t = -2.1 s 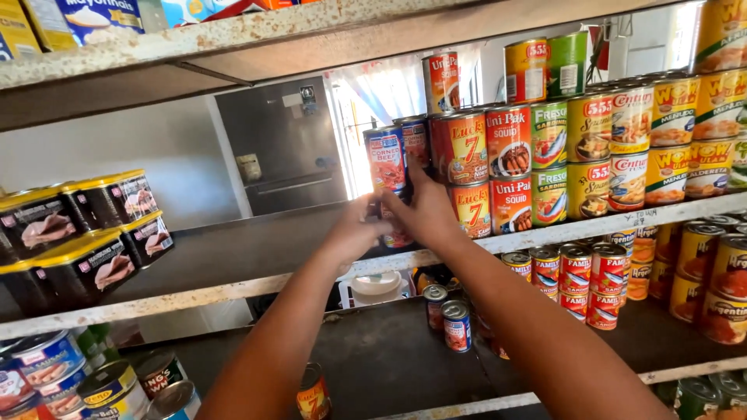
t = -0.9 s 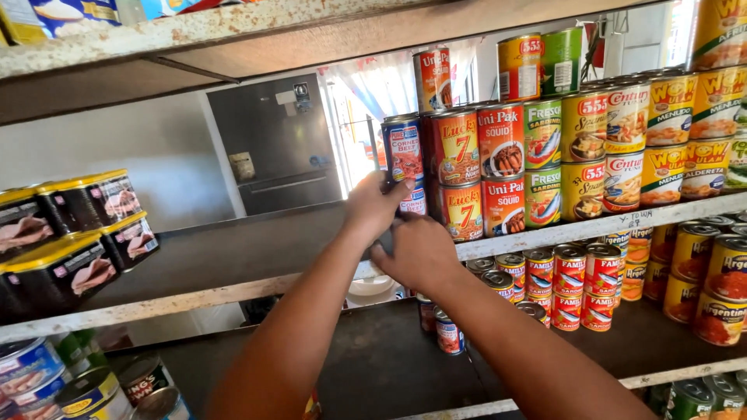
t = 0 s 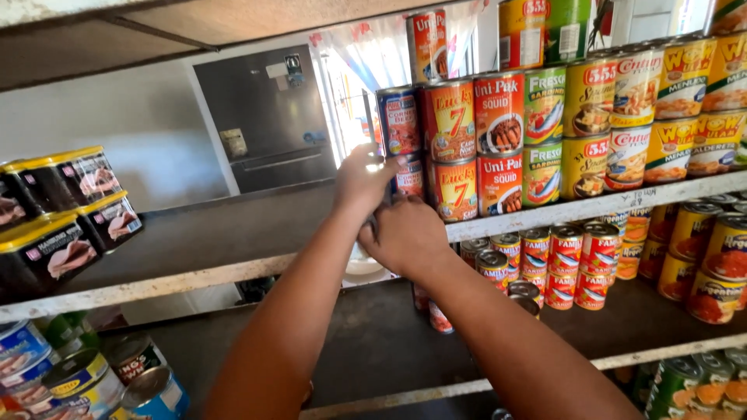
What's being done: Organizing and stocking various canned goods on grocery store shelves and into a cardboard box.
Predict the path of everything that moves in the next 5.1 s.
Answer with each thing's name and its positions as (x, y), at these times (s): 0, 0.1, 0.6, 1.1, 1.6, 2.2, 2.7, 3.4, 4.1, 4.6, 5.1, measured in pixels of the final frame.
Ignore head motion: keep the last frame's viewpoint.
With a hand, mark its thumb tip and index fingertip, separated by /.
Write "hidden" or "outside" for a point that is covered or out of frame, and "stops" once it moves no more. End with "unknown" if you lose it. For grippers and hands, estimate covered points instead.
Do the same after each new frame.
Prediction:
blue Purefoods corned beef can: (420, 296) (420, 296) (420, 296) (420, 296) (427, 282) (400, 353) (395, 379) (399, 389) (404, 395) (388, 252) (394, 209)
blue Purefoods corned beef can: (440, 317) (440, 317) (440, 317) (440, 317) (446, 298) (430, 345) (426, 352) (395, 343) (405, 347) (398, 153) (396, 134)
left hand: (402, 160)/(378, 151) (395, 159)/(373, 148) (422, 314)/(423, 301) (420, 314)/(405, 295) (429, 307)/(415, 276) (410, 377)/(399, 338) (415, 391)/(389, 348) (415, 399)/(388, 352) (424, 382)/(399, 336) (417, 240)/(387, 190) (415, 218)/(389, 177)
right hand: (362, 227)/(386, 225) (364, 227)/(385, 226) (445, 329)/(452, 303) (432, 335)/(471, 290) (436, 337)/(467, 298) (424, 374)/(435, 328) (425, 374)/(424, 342) (396, 364)/(401, 327) (405, 373)/(411, 329) (391, 203)/(435, 124) (384, 179)/(417, 132)

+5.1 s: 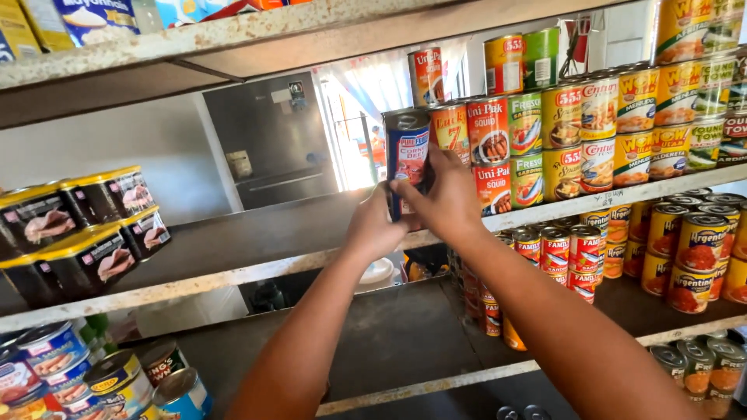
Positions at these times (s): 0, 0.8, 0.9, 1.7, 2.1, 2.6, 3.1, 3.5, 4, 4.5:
blue Purefoods corned beef can: (405, 210) (408, 218) (408, 215) (416, 197) (418, 198) (421, 194) (422, 205) stops
blue Purefoods corned beef can: (407, 148) (398, 150) (399, 151) (406, 147) (410, 145) (410, 144) (413, 168) stops
small orange Lucky 7 can: hidden hidden hidden hidden hidden hidden hidden hidden (379, 359) (408, 348)
left hand: (421, 221)/(398, 186) (399, 173)/(391, 157) (401, 171)/(395, 157) (405, 164)/(399, 153) (410, 165)/(400, 151) (412, 162)/(404, 152) (382, 209)/(365, 185) (340, 342)/(330, 324) (393, 375)/(355, 337) (444, 399)/(419, 363)
right hand: (395, 187)/(422, 147) (401, 192)/(427, 142) (406, 197)/(427, 151) (411, 215)/(404, 199) (414, 214)/(406, 196) (412, 215)/(412, 207) (418, 236)/(417, 222) (405, 357)/(399, 343) (412, 394)/(411, 366) outside/(453, 405)

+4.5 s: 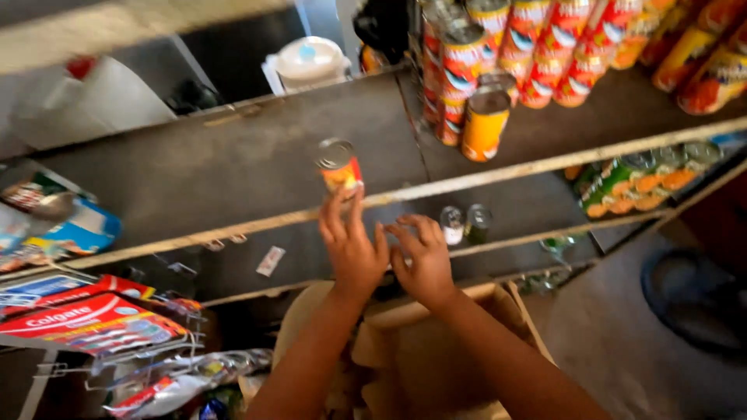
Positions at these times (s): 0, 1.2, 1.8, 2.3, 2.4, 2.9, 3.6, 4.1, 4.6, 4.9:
small orange Lucky 7 can: (340, 168) (340, 168) (340, 168) (340, 168) hidden hidden hidden hidden (334, 183) (331, 182)
white-label Uni-Pak can: (452, 225) (458, 236) (446, 269) (331, 215) (304, 207) (249, 188) (210, 168) (258, 148) (265, 148) (267, 148)
dark green can: (477, 223) (479, 234) (472, 253) (375, 182) (348, 180) (266, 184) (282, 184) (291, 204) (286, 199) (283, 198)
left hand: (379, 223)/(347, 190) (461, 251)/(446, 225) (460, 279)/(436, 254) (349, 221)/(321, 178) (322, 211)/(297, 171) (271, 186)/(243, 162) (244, 178)/(219, 163) (294, 173)/(263, 138) (295, 171)/(266, 138) (297, 178)/(272, 157)
right hand: (397, 248)/(389, 228) (474, 249)/(488, 220) (466, 270)/(482, 236) (369, 199)/(383, 147) (342, 196)/(357, 140) (262, 208)/(277, 148) (283, 200)/(298, 151) (301, 198)/(302, 131) (316, 205)/(337, 145) (312, 206)/(331, 145)

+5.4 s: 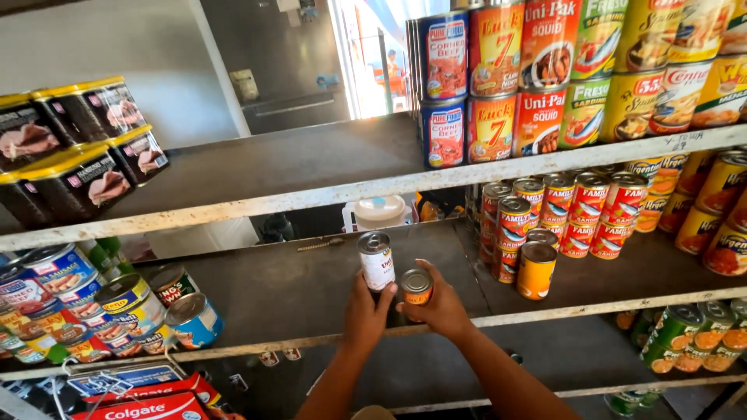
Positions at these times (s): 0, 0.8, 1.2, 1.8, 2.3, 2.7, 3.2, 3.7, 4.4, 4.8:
white-label Uni-Pak can: (376, 261) (358, 248) (330, 57) (369, 61) (375, 58) (376, 53) stops
dark green can: (382, 302) (375, 305) (358, 155) (382, 127) (382, 120) (383, 111) (384, 108) (389, 109) stops
left hand: (394, 285)/(369, 267) (380, 288)/(356, 260) (357, 110)/(334, 108) (386, 96)/(368, 100) (393, 98)/(386, 96) (394, 89)/(380, 94) (398, 82)/(381, 84) (397, 81)/(383, 88) (395, 79)/(381, 85) (395, 80)/(383, 91)
right hand: (398, 309)/(418, 260) (394, 281)/(406, 234) (393, 159)/(393, 117) (366, 170)/(375, 170) (342, 162)/(353, 165) (352, 162)/(350, 160) (349, 166)/(348, 165) unknown

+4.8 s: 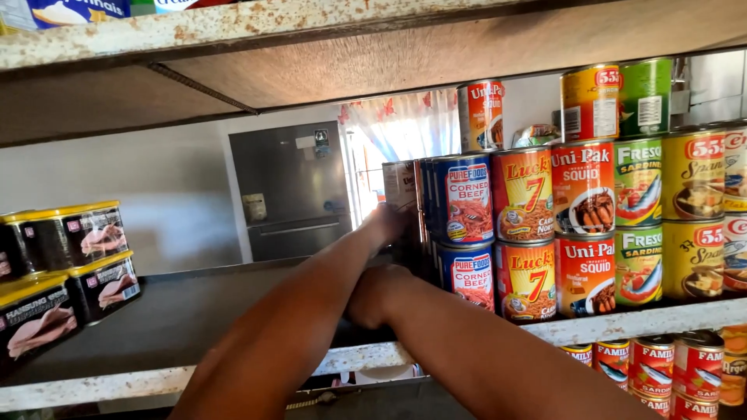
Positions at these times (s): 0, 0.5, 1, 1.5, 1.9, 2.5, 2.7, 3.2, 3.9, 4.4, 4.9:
small orange Lucky 7 can: outside outside outside outside outside outside outside (541, 87) (510, 105) stops
white-label Uni-Pak can: (399, 187) (403, 189) (426, 203) (426, 203) (426, 203) (426, 203) (426, 203) hidden hidden hidden hidden
dark green can: (406, 241) (409, 245) (426, 266) (426, 266) (426, 266) (426, 266) (426, 266) hidden hidden hidden hidden
left hand: (412, 211)/(398, 220) (413, 214)/(405, 223) (381, 214)/(378, 203) outside outside outside outside/(498, 342) (546, 111)/(483, 91) (525, 123)/(465, 111) (536, 123)/(466, 99) (542, 121)/(456, 91)
right hand: (362, 313)/(355, 308) (356, 311)/(356, 304) (351, 296)/(359, 291) outside outside outside outside/(598, 332) (602, 126)/(598, 89) (538, 179)/(541, 144) (535, 179)/(538, 147) (539, 162)/(553, 130)

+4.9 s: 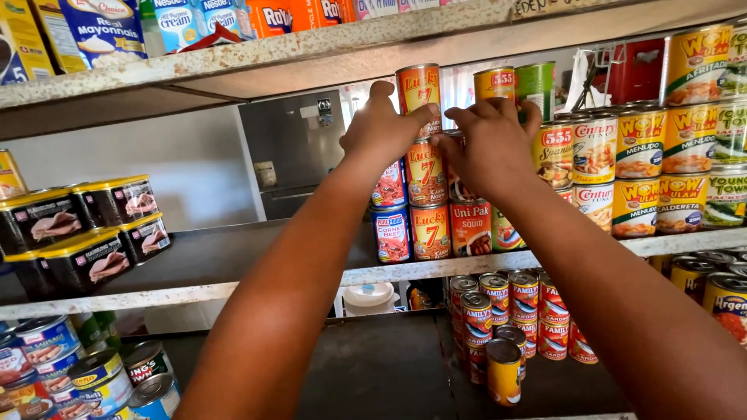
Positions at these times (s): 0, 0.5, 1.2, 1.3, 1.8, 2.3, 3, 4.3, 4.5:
yellow-label can: (503, 372) (503, 372) (503, 372) (503, 372) (503, 372) (511, 364) (499, 383) (587, 374) (595, 366)
left hand: (435, 111)/(385, 87) (415, 113)/(384, 80) outside outside outside (480, 385)/(464, 370) (483, 399)/(477, 390) (490, 394)/(484, 386) (491, 397)/(480, 386)
right hand: (434, 141)/(450, 116) (465, 137)/(472, 108) outside outside outside (497, 378)/(529, 348) (480, 398)/(519, 380) (571, 400)/(600, 384) (577, 386)/(622, 346)

